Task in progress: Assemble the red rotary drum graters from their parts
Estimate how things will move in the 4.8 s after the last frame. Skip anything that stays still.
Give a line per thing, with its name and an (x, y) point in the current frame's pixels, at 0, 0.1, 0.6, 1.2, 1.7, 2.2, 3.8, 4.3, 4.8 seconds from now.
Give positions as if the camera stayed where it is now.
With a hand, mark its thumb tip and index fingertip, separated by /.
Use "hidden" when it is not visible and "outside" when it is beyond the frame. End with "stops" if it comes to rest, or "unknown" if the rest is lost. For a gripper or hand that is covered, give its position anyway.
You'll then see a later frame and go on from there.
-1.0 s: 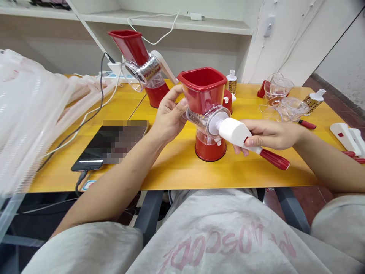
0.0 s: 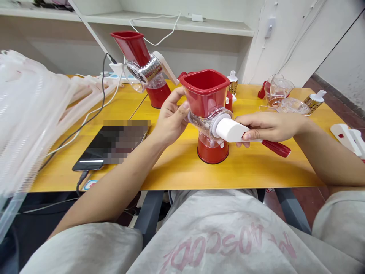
assembled red rotary grater: (209, 118) (210, 119) (211, 120) (210, 121) (208, 121) (206, 122) hidden hidden (162, 98)
red suction base: hidden hidden hidden (193, 74) (193, 74) (193, 74) (193, 74) (198, 86) (213, 67)
left hand: (188, 105)/(190, 94) (188, 104)/(190, 96) (188, 105)/(191, 98) (185, 118)/(191, 108) (203, 144)/(200, 101) (200, 147)/(200, 104) unknown
right hand: (240, 143)/(238, 144) (240, 143)/(239, 143) (237, 144)/(242, 141) (240, 160)/(243, 147) (243, 177)/(228, 176) (243, 148)/(233, 121) (194, 61)/(187, 47) (191, 87)/(200, 81) (209, 73)/(218, 55)

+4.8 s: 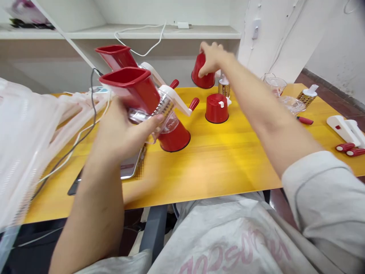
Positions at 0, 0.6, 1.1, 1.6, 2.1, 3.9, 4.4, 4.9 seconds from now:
assembled red rotary grater: (154, 108) (172, 79) (170, 80) (172, 79) stops
red suction base: (204, 72) (226, 142) (221, 157) (220, 156) (221, 152) (225, 152) stops
steel grating drum with white ends: (307, 97) (307, 97) (307, 97) (307, 97) (307, 97) hidden (292, 110) (195, 112)
left hand: (160, 118)/(145, 102) (186, 79)/(158, 70) (181, 82)/(156, 70) (201, 118)/(192, 93) (225, 160)/(224, 133) (230, 159)/(232, 136) (231, 175)/(218, 112) (203, 129)/(191, 97)
right hand: (200, 77)/(207, 58) (206, 135)/(217, 118) (211, 160)/(216, 139) (213, 161)/(213, 138) (301, 25)/(298, 29) unknown

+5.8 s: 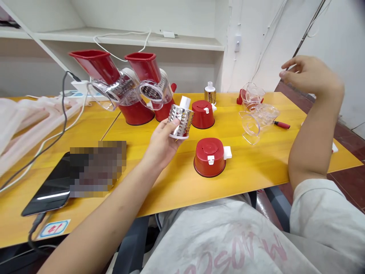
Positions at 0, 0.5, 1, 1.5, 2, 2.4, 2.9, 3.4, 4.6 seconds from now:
steel grating drum with white ends: (180, 121) (185, 135) (180, 138) stops
clear plastic grater housing: (253, 96) (253, 95) (232, 94) (191, 91) (216, 127) (210, 128) stops
left hand: (179, 118)/(175, 119) (190, 141)/(184, 130) (192, 135)/(179, 120) (205, 107)/(183, 86) (216, 168)/(208, 118) (212, 169)/(215, 139) (215, 171)/(215, 135) (211, 176)/(223, 143) (215, 176)/(223, 148)
right hand: (273, 70)/(277, 70) (248, 98)/(254, 87) unknown

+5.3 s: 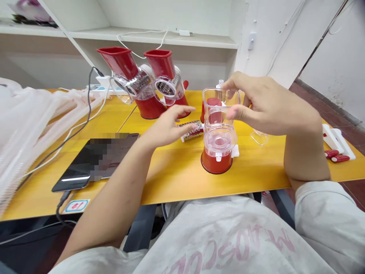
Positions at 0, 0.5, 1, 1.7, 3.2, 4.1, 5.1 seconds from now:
red suction base: (217, 158) (217, 158) (217, 158) (225, 144) (227, 143) (227, 141) (220, 147)
steel grating drum with white ends: (192, 131) (187, 112) (182, 99) (179, 105) (228, 116) (234, 112) (227, 117)
clear plastic grater housing: (220, 122) (220, 123) (217, 121) (225, 110) (226, 108) (226, 106) (212, 112)
white crank with red grip: (330, 140) (330, 140) (330, 140) (330, 140) (330, 140) (330, 140) (325, 131)
right hand: (212, 112)/(219, 97) (264, 80)/(266, 75) (191, 118)/(209, 92) (230, 108)/(207, 67) (228, 113)/(208, 78) (241, 100)/(235, 56) (317, 126)/(327, 125)

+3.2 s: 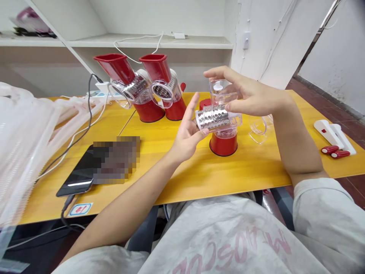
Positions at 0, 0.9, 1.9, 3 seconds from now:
red suction base: (224, 143) (223, 142) (217, 147) (211, 160)
steel grating drum with white ends: (213, 119) (221, 114) (211, 120) (191, 130)
clear plastic grater housing: (224, 108) (223, 106) (210, 113) (206, 118)
white crank with red grip: (327, 135) (327, 135) (324, 127) (246, 140)
left hand: (212, 134)/(200, 92) (223, 122)/(214, 85) (204, 124)/(197, 92) (191, 128)/(196, 93)
right hand: (224, 114)/(202, 80) (235, 101)/(227, 57) (316, 122)/(326, 121) (247, 146)/(241, 141)

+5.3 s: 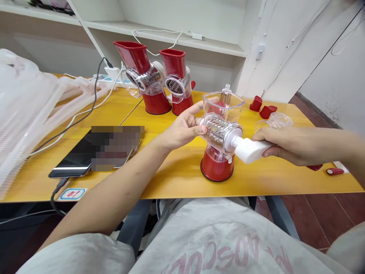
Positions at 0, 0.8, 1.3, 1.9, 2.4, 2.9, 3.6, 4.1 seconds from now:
red suction base: (217, 165) (223, 155) (216, 149) (215, 159) (214, 168) (217, 162) (224, 159) (223, 161)
steel grating drum with white ends: (218, 132) (224, 122) (229, 123) (229, 125) (225, 129) (229, 129) (224, 129) (222, 135)
clear plastic grater housing: (221, 123) (226, 109) (239, 114) (242, 116) (230, 117) (233, 118) (226, 120) (224, 125)
white crank with red grip: hidden (270, 144) (274, 147) (278, 150) (275, 151) (261, 151) (253, 151) (252, 151)
left hand: (209, 130)/(217, 102) (214, 120)/(203, 82) (226, 139)/(215, 100) (231, 154)/(217, 105) (231, 140)/(210, 87) (225, 143)/(211, 98) (217, 139)/(209, 99) (213, 143)/(218, 113)

